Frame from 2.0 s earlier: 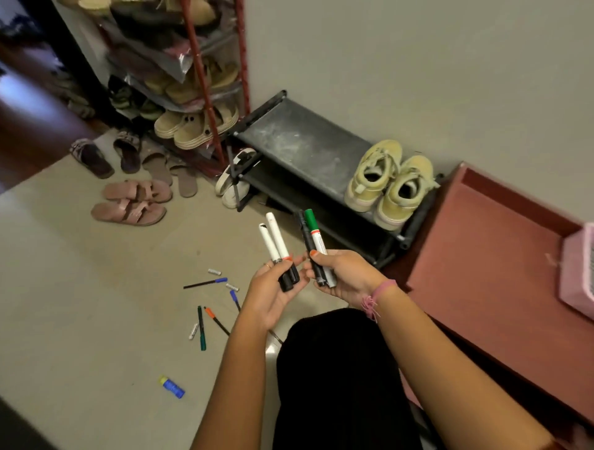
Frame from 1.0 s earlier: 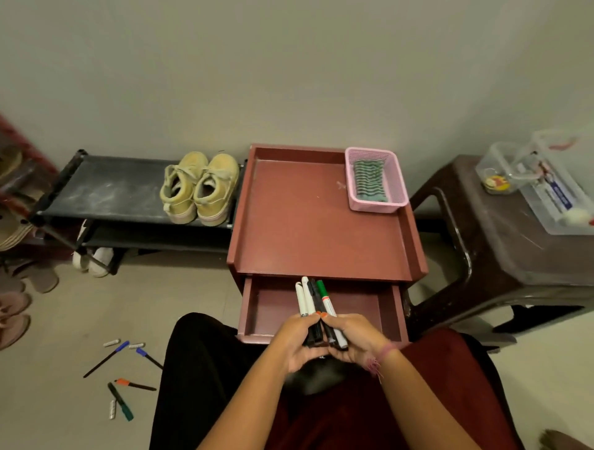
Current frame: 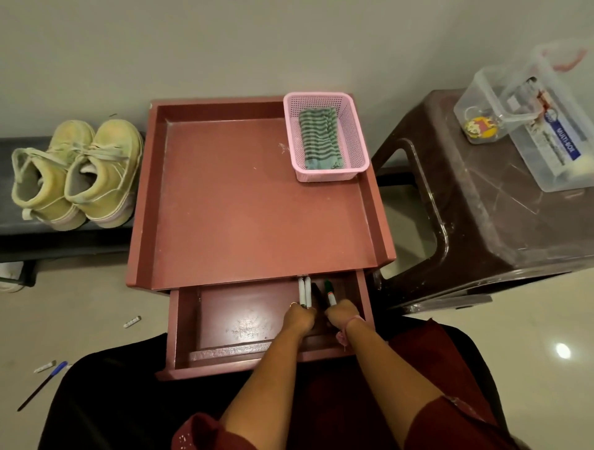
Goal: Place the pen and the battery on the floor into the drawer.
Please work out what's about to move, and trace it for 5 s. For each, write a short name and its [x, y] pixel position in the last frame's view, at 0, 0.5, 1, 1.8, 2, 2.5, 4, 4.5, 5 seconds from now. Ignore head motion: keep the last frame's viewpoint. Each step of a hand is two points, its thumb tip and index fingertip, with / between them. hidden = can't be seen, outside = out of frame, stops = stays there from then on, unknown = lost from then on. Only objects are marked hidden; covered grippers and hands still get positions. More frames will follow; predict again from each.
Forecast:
pair of white markers with black caps: [304, 292] [312, 294] [311, 298] [326, 297] [326, 296] [326, 297] hidden hidden hidden
green-capped marker and black marker pair: [328, 295] [333, 294] [330, 294] [341, 298] [341, 298] [341, 298] hidden hidden hidden
left hand: [311, 312]/[307, 314] [318, 307]/[311, 312] [306, 310]/[304, 306] [319, 307]/[319, 301] [318, 306]/[319, 300] [316, 309]/[322, 302] [1, 340]/[5, 338] [39, 407]/[51, 398] [136, 358]/[143, 362]
right hand: [329, 313]/[326, 314] [334, 307]/[339, 304] [341, 309]/[342, 302] [368, 293]/[366, 292] [368, 292]/[366, 291] [366, 287]/[364, 287] [55, 307]/[48, 310] [21, 335]/[17, 339] [49, 332]/[40, 334]

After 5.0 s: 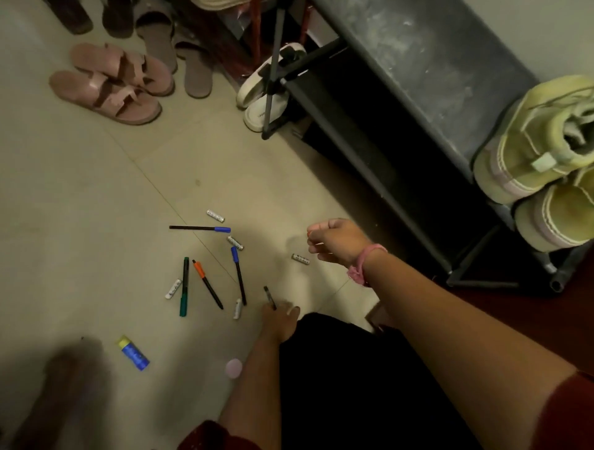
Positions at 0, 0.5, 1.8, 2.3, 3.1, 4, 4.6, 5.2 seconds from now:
blue ballpoint pen: [270, 299] [275, 297] [328, 249] [318, 243] [324, 251] [315, 250] [328, 248] [314, 238]
black pen with blue cap: [239, 276] [239, 276] [237, 268] [192, 245] hidden [260, 254] [279, 245] [265, 234]
black pen with blue cap: [200, 228] [200, 228] [200, 228] [200, 228] [205, 252] [288, 261] [304, 254] [291, 250]
black pen with orange cap: [208, 284] [208, 284] [208, 284] [208, 284] [208, 284] [208, 284] [208, 284] [191, 285]
black pen with green cap: [185, 287] [185, 287] [185, 287] [185, 287] [185, 287] [185, 287] [189, 291] [208, 285]
left hand: [295, 307]/[286, 309] [297, 303]/[282, 310] [248, 281]/[237, 286] [200, 258]/[198, 260] [201, 247]/[205, 237] [291, 260]/[290, 251] [213, 291]/[180, 301] [199, 295]/[204, 298]
right hand: [311, 236]/[309, 233] [316, 250]/[312, 247] [317, 216]/[303, 223] [303, 208]/[287, 213] [304, 214]/[289, 220] [261, 225]/[257, 235] [285, 212]/[280, 220] [268, 204]/[263, 212]

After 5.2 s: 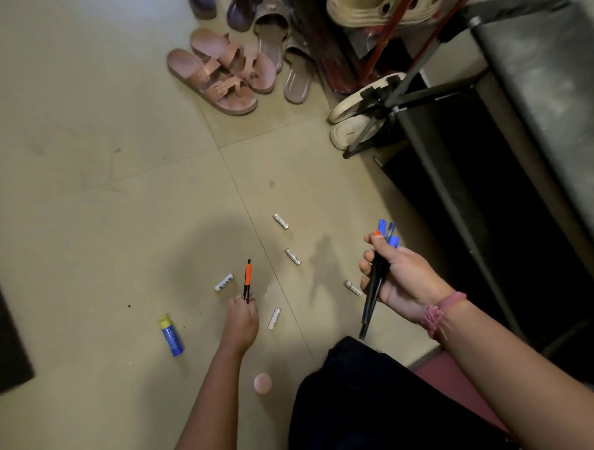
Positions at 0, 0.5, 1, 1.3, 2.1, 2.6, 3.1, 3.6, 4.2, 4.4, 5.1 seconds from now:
blue ballpoint pen: [380, 274] hidden hidden hidden hidden hidden hidden outside outside outside hidden
black pen with blue cap: [376, 269] [481, 283] hidden hidden hidden outside outside outside outside outside outside
black pen with blue cap: [379, 288] [484, 318] hidden hidden hidden outside outside outside outside outside outside
black pen with orange cap: [247, 286] [380, 300] hidden hidden hidden outside outside outside outside outside outside
black pen with green cap: [287, 299] [395, 320] hidden hidden hidden outside outside outside outside outside outside
left hand: [250, 298]/[252, 301] [423, 323]/[427, 306] unknown
right hand: [371, 233]/[364, 240] [505, 258]/[485, 229] unknown

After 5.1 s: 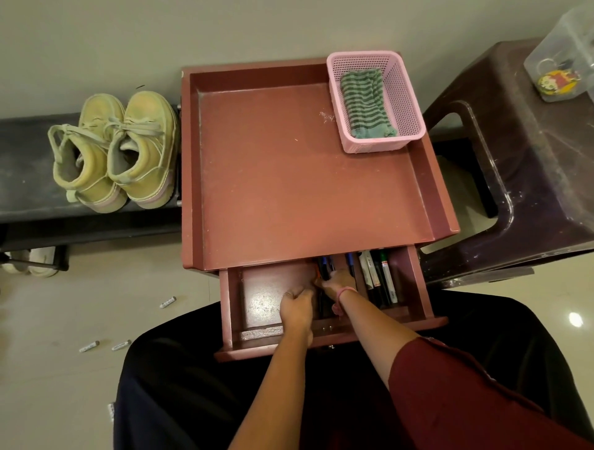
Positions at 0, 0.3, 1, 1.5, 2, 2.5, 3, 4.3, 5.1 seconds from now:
black pen with blue cap: [326, 274] [336, 271] [343, 271] [343, 269] [346, 268] [347, 267] hidden hidden hidden
black pen with orange cap: [319, 280] [332, 283] [338, 283] [339, 282] [338, 275] [341, 276] hidden hidden hidden
black pen with green cap: [323, 283] [336, 285] [342, 287] [343, 288] [342, 272] [346, 273] hidden hidden hidden
left hand: [311, 293]/[308, 289] [307, 291]/[305, 284] [305, 289]/[303, 283] [306, 289]/[303, 282] [306, 290]/[304, 282] [302, 294]/[298, 284] [244, 302]/[245, 291] [112, 424]/[116, 414] unknown
right hand: [313, 279]/[326, 281] [331, 279]/[343, 272] [349, 281]/[352, 278] [345, 283]/[346, 279] [340, 289]/[344, 287] [351, 289]/[354, 287] [315, 285]/[314, 293] [126, 313]/[125, 314] [176, 315]/[172, 307]

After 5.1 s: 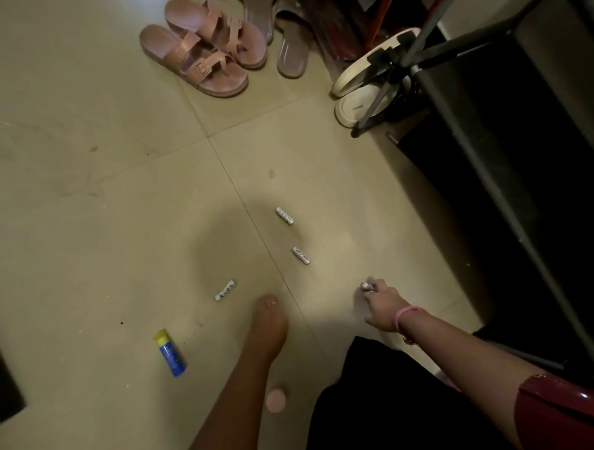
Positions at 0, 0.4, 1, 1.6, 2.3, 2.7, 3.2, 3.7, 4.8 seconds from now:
small white battery: [285, 215] [285, 215] [285, 215] [290, 227] [321, 267] [570, 371] hidden hidden outside
small white battery: [301, 255] [301, 255] [297, 253] [330, 304] [370, 287] outside hidden hidden outside
small white battery: [225, 290] [227, 288] [245, 237] [264, 246] [295, 260] [547, 321] hidden hidden outside
small white battery: hidden hidden hidden hidden [311, 284] [551, 382] hidden hidden outside
small white battery: [368, 287] [349, 289] hidden hidden [402, 300] outside hidden hidden outside
right hand: [366, 314]/[362, 291] [348, 297]/[344, 295] [300, 256]/[288, 239] [343, 318]/[339, 305] [379, 303]/[361, 275] outside unknown

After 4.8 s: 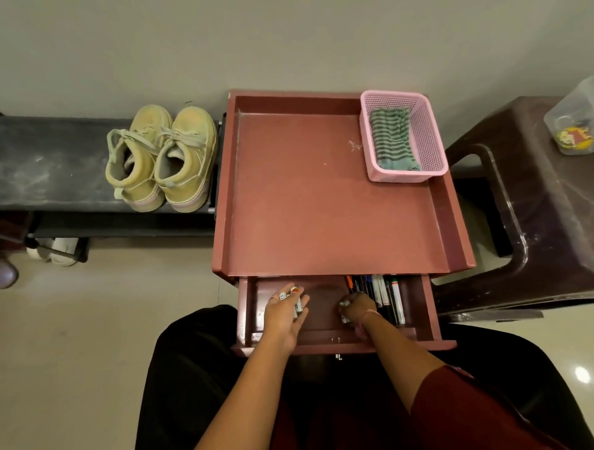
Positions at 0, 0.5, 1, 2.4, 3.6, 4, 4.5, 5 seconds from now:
small white battery: [298, 304] [298, 301] [305, 301] [325, 314] hidden [330, 311] [330, 315] [330, 319]
small white battery: [344, 303] [345, 306] hidden hidden hidden hidden hidden [349, 320]
small white battery: [285, 296] [284, 295] [296, 309] [332, 313] hidden hidden hidden [336, 319]
small white battery: [294, 310] [294, 310] [303, 306] hidden hidden hidden hidden [341, 319]
left hand: [298, 293]/[296, 285] [297, 291]/[295, 282] [302, 291]/[304, 284] [293, 284]/[296, 278] [275, 282]/[276, 274] stops
right hand: [343, 308]/[344, 308] [347, 307]/[355, 301] [314, 282]/[307, 285] [332, 310]/[332, 303] [321, 306]/[322, 302] [331, 313]/[331, 298] [327, 309]/[335, 299] [340, 301]/[336, 300]

